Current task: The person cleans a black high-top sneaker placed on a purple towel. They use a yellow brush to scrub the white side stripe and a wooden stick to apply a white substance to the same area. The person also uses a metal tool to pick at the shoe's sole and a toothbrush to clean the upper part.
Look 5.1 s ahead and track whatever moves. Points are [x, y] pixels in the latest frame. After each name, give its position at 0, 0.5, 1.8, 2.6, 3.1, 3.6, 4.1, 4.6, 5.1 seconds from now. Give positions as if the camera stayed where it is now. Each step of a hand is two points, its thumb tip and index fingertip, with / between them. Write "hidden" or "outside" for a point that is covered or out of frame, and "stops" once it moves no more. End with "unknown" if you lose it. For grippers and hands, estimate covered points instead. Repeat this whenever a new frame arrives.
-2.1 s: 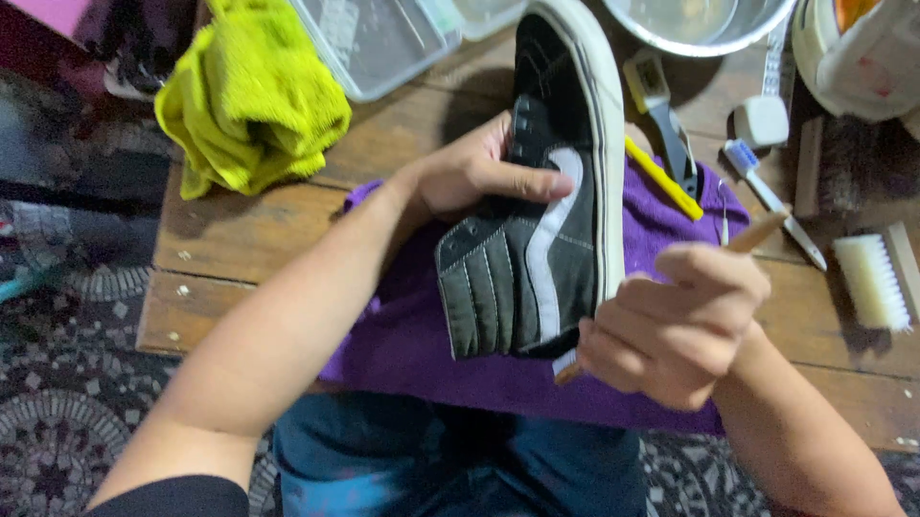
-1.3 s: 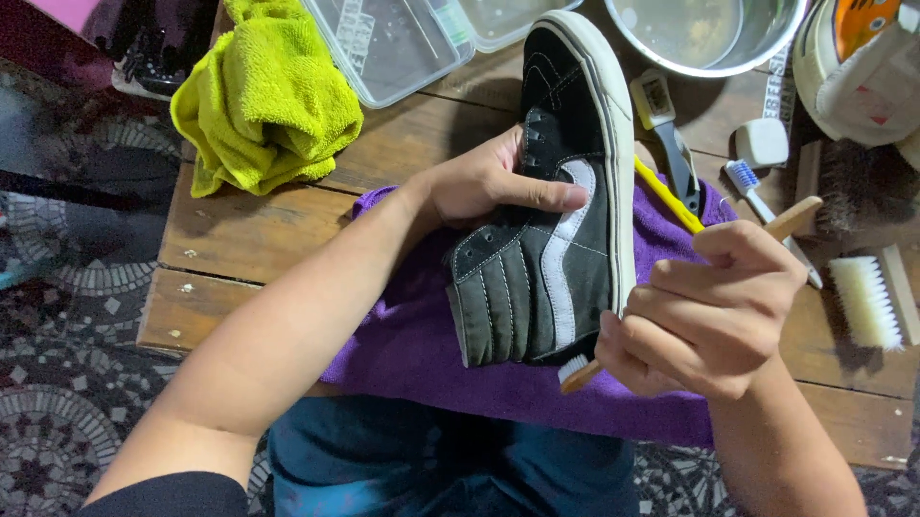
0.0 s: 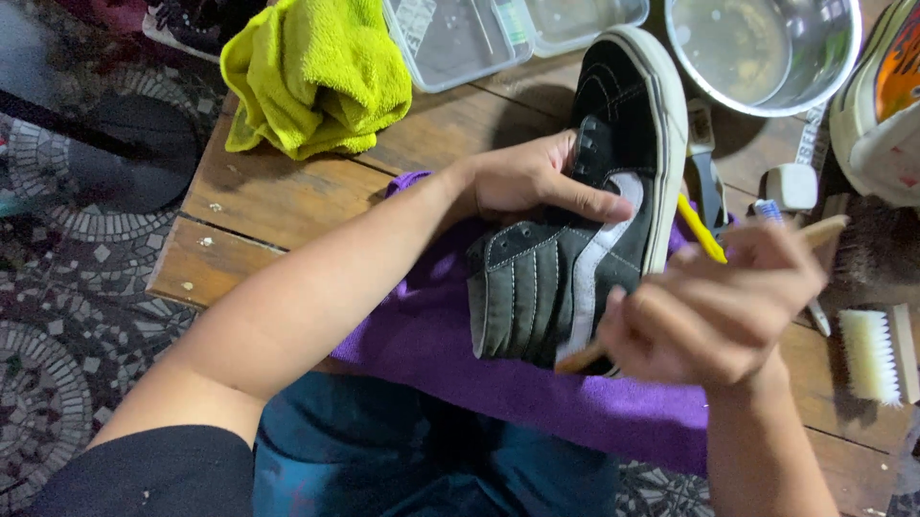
black high-top sneaker: [601, 223] [605, 219] [577, 249] [578, 247] [578, 242] [582, 226] [579, 253] [570, 274] [578, 275]
wooden toothbrush: [690, 299] [785, 175] [491, 51] [502, 33] [499, 48] [515, 6] [491, 18] [480, 32] [479, 37]
left hand: [629, 212]/[620, 208] [630, 208]/[602, 204] [628, 176]/[660, 185] [616, 218]/[647, 197] [614, 217]/[636, 194] [616, 218]/[634, 199] [613, 223]/[642, 204] [585, 225]/[607, 202] [590, 233]/[614, 213]
right hand: [660, 274]/[665, 296] [859, 93]/[857, 166] [519, 62]/[513, 62] [510, 53]/[502, 30] [514, 63]/[507, 35] [543, 16]/[536, 5] [562, 65]/[547, 64] [555, 90]/[534, 85] [549, 86]/[517, 73]

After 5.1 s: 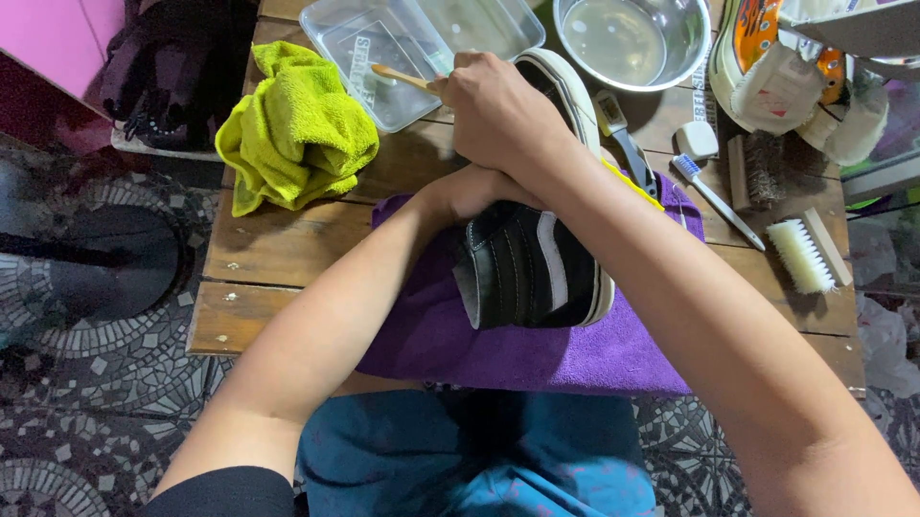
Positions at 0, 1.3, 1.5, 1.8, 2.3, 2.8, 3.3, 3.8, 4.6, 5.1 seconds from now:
black high-top sneaker: [546, 247] [543, 216] [542, 216] [544, 206] [552, 184] [566, 202] [544, 241] [533, 227] [533, 216] [531, 215]
wooden toothbrush: [420, 83] [488, 72] [496, 82] [506, 77] [736, 267] [697, 311] [728, 298] [592, 237] [568, 256] [575, 242]
left hand: [546, 209]/[561, 192] [559, 192]/[567, 169] [559, 193]/[566, 163] [554, 191]/[553, 162] [539, 199]/[545, 186] [533, 222]/[531, 172] [501, 292]/[515, 304] [504, 293]/[511, 303] [495, 295]/[522, 269] [471, 275]/[457, 317]
right hand: [483, 107]/[456, 103] [552, 106]/[556, 96] [564, 110]/[566, 106] [583, 99]/[571, 98] [750, 262]/[733, 284] [721, 326]/[714, 333] [746, 309]/[732, 312] [588, 241]/[626, 226] [554, 262]/[596, 242] [559, 258]/[595, 238]

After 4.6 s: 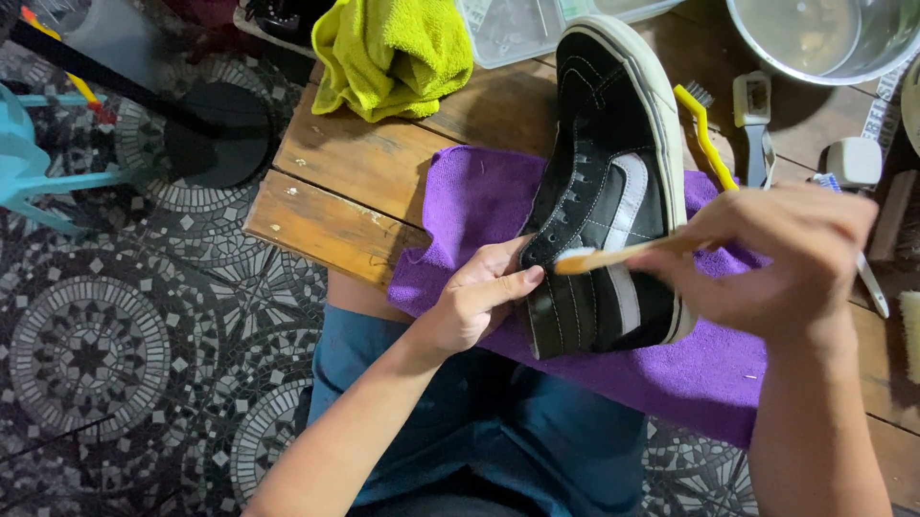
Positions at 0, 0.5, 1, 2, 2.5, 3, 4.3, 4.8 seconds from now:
wooden toothbrush: [640, 251] [654, 238] [641, 246] [606, 285] [647, 258] [616, 282] [641, 259] [657, 284]
left hand: [542, 268]/[582, 250] [522, 239]/[494, 278] [528, 241]/[493, 283] [532, 248]/[485, 285] [532, 248]/[485, 284] [535, 251]/[486, 287] [540, 250]/[492, 286] [538, 242]/[488, 282]
right hand: [621, 252]/[680, 245] [629, 250]/[681, 240] [618, 256]/[665, 255] [597, 283]/[640, 274] [622, 268]/[678, 246] [599, 283]/[658, 269] [621, 269]/[678, 259] [636, 283]/[698, 272]

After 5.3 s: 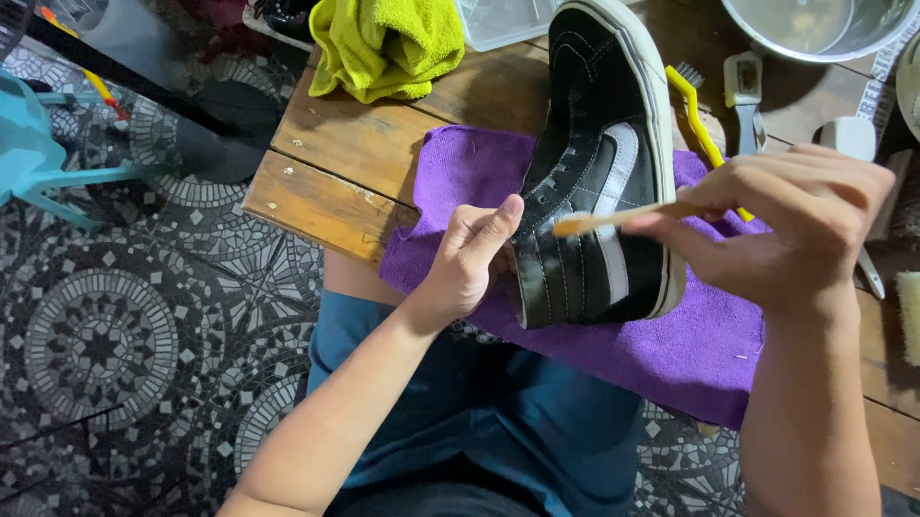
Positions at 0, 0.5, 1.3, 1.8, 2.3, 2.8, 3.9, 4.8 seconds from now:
black high-top sneaker: [605, 164] [606, 164] [605, 164] [609, 163] [594, 170] [580, 169] [576, 165] [593, 181]
wooden toothbrush: [635, 215] [632, 260] [627, 241] [612, 239] [663, 5] outside outside outside
left hand: [518, 204]/[473, 248] [521, 205]/[475, 250] [523, 208]/[479, 252] [528, 211]/[482, 253] [538, 225]/[498, 268] [529, 220]/[529, 271] [534, 231]/[518, 274] [542, 216]/[550, 249]
right hand: [610, 231]/[673, 224] [613, 265]/[664, 250] [605, 252]/[663, 234] [590, 242]/[654, 232] [683, 31]/[699, 28] outside outside [655, 5]/outside

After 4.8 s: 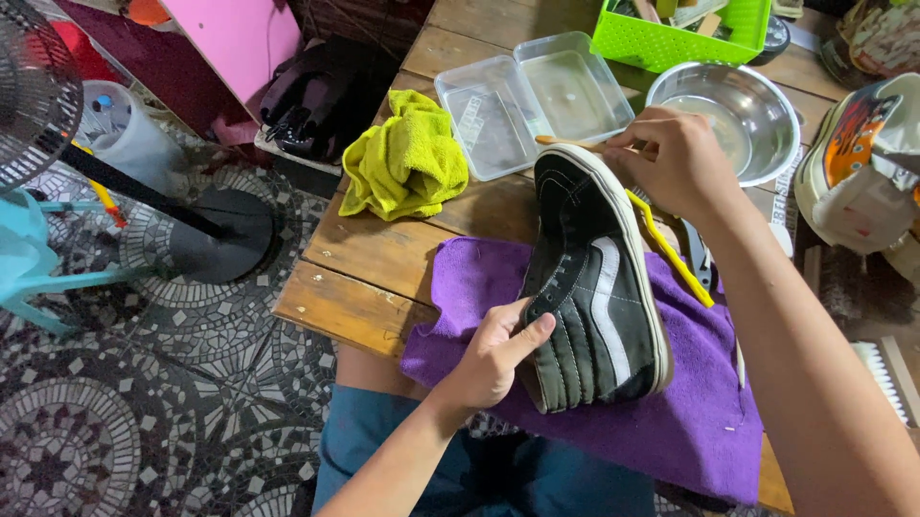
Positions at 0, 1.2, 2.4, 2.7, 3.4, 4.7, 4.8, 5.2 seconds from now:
wooden toothbrush: [597, 145] [733, 435] [610, 398] [626, 378] [634, 359] [628, 327] [623, 355] [622, 349]
left hand: [554, 311]/[563, 337] [566, 404]/[574, 367] [561, 382]/[571, 364] [551, 361]/[570, 337] [554, 342]/[561, 353] [554, 347]/[530, 370] [555, 348]/[531, 369] [555, 347]/[550, 361]
right hand: [615, 151]/[612, 143] [738, 448]/[748, 450] [614, 401]/[635, 412] [627, 382]/[654, 390] [621, 360]/[660, 358] [621, 326]/[655, 337] [625, 327]/[652, 340] [620, 348]/[667, 349]

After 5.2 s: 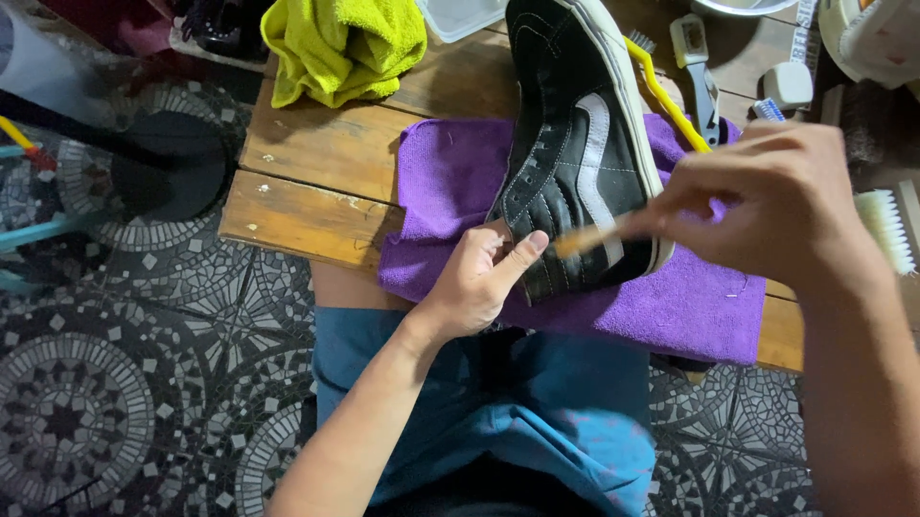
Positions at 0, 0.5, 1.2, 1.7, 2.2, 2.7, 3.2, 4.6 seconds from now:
wooden toothbrush: [621, 228] [622, 262] [611, 228] [620, 257] [626, 273] [638, 278] [637, 270] [626, 248]
left hand: [544, 237]/[539, 253] [541, 237]/[554, 250] [541, 236]/[507, 265] [538, 233]/[530, 260] [542, 235]/[534, 258] [540, 237]/[511, 266] [537, 237]/[517, 264] [538, 251]/[558, 247]
right hand: [619, 228]/[673, 221] [630, 242]/[650, 251] [616, 227]/[647, 239] [616, 251]/[672, 276] [612, 276]/[660, 277] [626, 289]/[662, 299] [625, 282]/[648, 301] [616, 251]/[651, 296]

